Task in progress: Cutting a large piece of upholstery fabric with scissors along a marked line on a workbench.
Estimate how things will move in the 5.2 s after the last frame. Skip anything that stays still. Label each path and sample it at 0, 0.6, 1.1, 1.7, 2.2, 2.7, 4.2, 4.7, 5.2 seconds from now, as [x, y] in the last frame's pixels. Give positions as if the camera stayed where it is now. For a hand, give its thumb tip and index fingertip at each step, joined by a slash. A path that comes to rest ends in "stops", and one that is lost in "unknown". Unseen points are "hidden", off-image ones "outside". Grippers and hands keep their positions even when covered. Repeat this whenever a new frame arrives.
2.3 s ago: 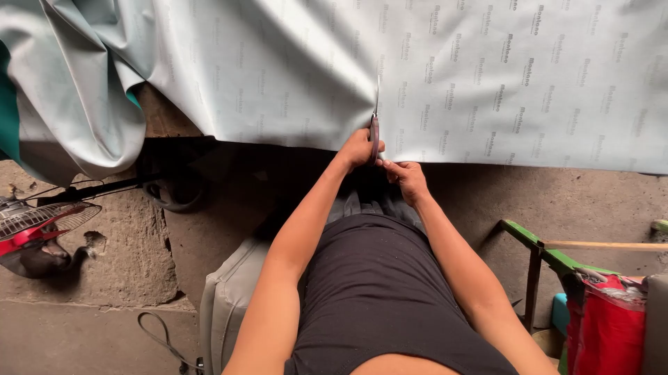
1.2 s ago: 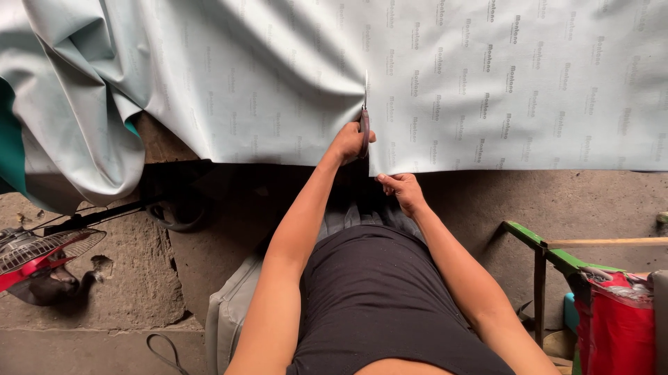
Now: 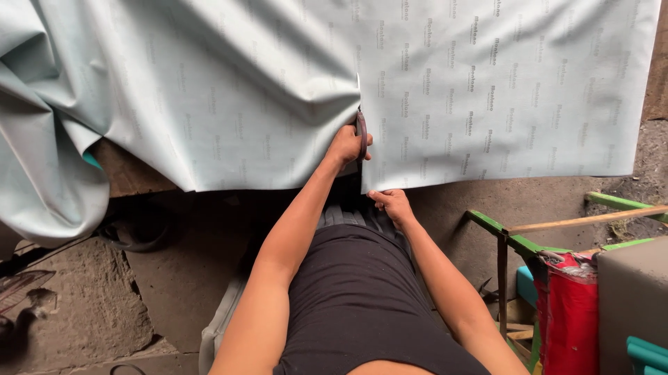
dark-handled scissors: [361, 121] [361, 115] [363, 111] [363, 106] [364, 95] [365, 83] [363, 29] [363, 11] outside
large pale blue upholstery fabric: [334, 73] [331, 55] [317, 58] [323, 58] [317, 43] [318, 42] [310, 24] [311, 11] [306, 3]
left hand: [373, 143]/[368, 148] [376, 137]/[369, 144] [378, 134]/[368, 138] [379, 129]/[372, 132] [380, 119]/[371, 121] [380, 107]/[373, 108] [377, 58]/[369, 59] [381, 39]/[369, 45] [380, 28]/[371, 31]
right hand: [368, 190]/[375, 203] [380, 163]/[394, 171] [366, 176]/[380, 165] [367, 168]/[374, 167] [363, 164]/[372, 164] [360, 163]/[371, 164] [362, 159]/[375, 163] stops

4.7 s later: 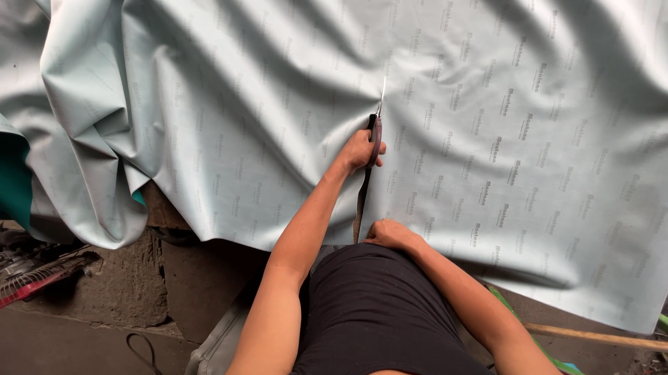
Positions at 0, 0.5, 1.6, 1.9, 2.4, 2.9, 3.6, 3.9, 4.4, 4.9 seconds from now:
dark-handled scissors: [378, 123] [380, 113] [383, 84] [383, 80] [386, 64] [388, 53] [389, 31] [389, 27] [346, 97] [150, 199]
large pale blue upholstery fabric: [339, 104] [338, 97] [340, 90] [338, 87] [339, 87] [336, 79] [336, 63] [339, 60] [334, 57] [321, 84]
left hand: [390, 151]/[380, 150] [391, 140]/[383, 140] [393, 113]/[386, 112] [392, 107]/[386, 107] [396, 91]/[389, 94] [397, 81]/[391, 84] [397, 59]/[390, 61] [400, 56]/[394, 61] [354, 130]/[355, 122] [178, 193]/[157, 213]
right hand: [359, 243]/[370, 244] [360, 242]/[370, 245] [358, 242]/[372, 247] [358, 239]/[371, 245] [360, 241]/[371, 247] [360, 242]/[370, 247] [362, 239]/[371, 246] [363, 234]/[371, 241] [375, 224]/[382, 232] [431, 239]/[422, 250]

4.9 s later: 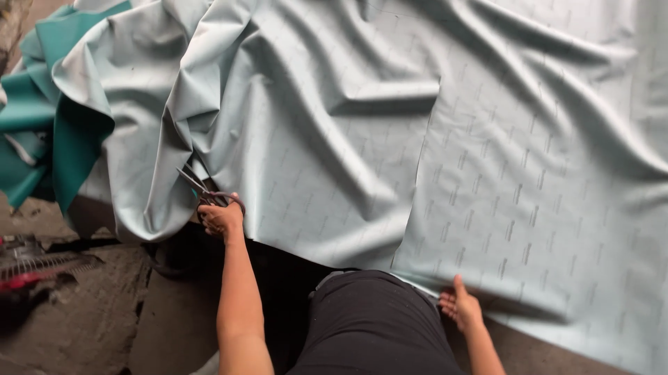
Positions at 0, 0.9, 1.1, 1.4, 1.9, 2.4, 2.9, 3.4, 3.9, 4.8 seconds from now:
dark-handled scissors: [209, 194] [189, 225] [193, 225] [190, 238] [324, 198] [420, 147] [426, 115] [427, 111] [427, 105] [429, 89]
left hand: [234, 193]/[209, 208] [209, 230]/[190, 229] [212, 230]/[195, 232] [210, 237]/[200, 244] [339, 198]/[336, 196] [430, 161]/[426, 161] [435, 127]/[431, 131] [436, 124]/[433, 127] [435, 119]/[433, 122] [436, 103]/[434, 106]
right hand: [457, 275]/[445, 289] [469, 281]/[459, 299] [472, 283]/[460, 305] [460, 282]/[450, 299] [493, 157]/[519, 149] [480, 146]/[503, 144] stops

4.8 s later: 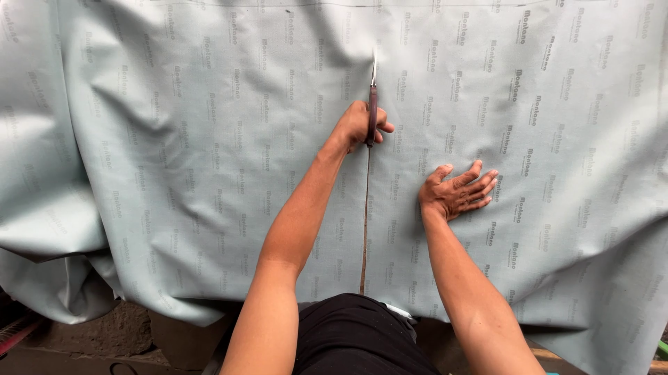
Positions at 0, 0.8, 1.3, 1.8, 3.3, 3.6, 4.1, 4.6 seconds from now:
dark-handled scissors: [373, 99] [375, 85] [376, 76] [377, 64] [385, 42] [385, 39] stops
left hand: [384, 123]/[383, 123] [385, 110]/[385, 112] [386, 102]/[385, 103] [389, 90]/[389, 91] [397, 72]/[398, 73] [397, 69]/[399, 71] [398, 66]/[400, 67] [402, 68]/[402, 69]

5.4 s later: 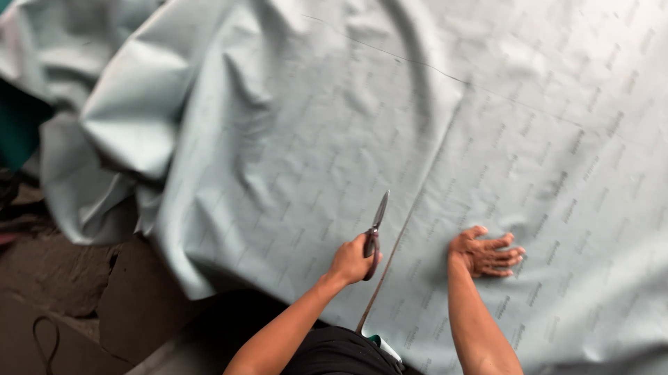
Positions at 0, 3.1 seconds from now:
dark-handled scissors: [375, 233] [72, 250]
large pale blue upholstery fabric: [355, 167] [291, 127]
left hand: [382, 255]/[373, 247] [92, 249]/[81, 261]

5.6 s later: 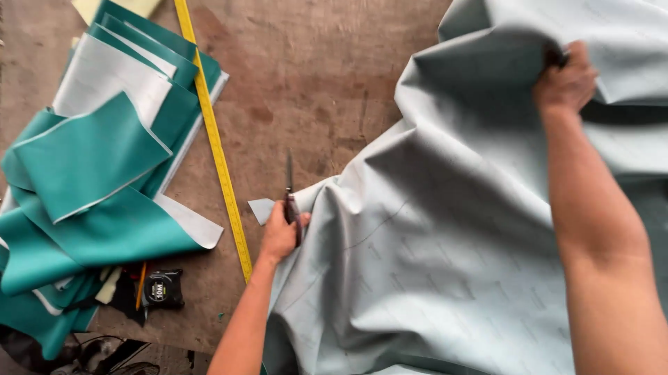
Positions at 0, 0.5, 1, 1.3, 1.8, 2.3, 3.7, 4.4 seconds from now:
dark-handled scissors: [291, 203] [23, 269] [86, 265] [241, 281] [199, 371] outside outside [150, 372]
large pale blue upholstery fabric: [470, 219] [381, 213] [344, 206] [364, 228] [390, 259] [381, 269] [325, 265] [281, 284]
left hand: [303, 218]/[288, 214] [17, 248]/outside [103, 261]/[79, 274] [247, 290]/[226, 279] outside outside outside outside

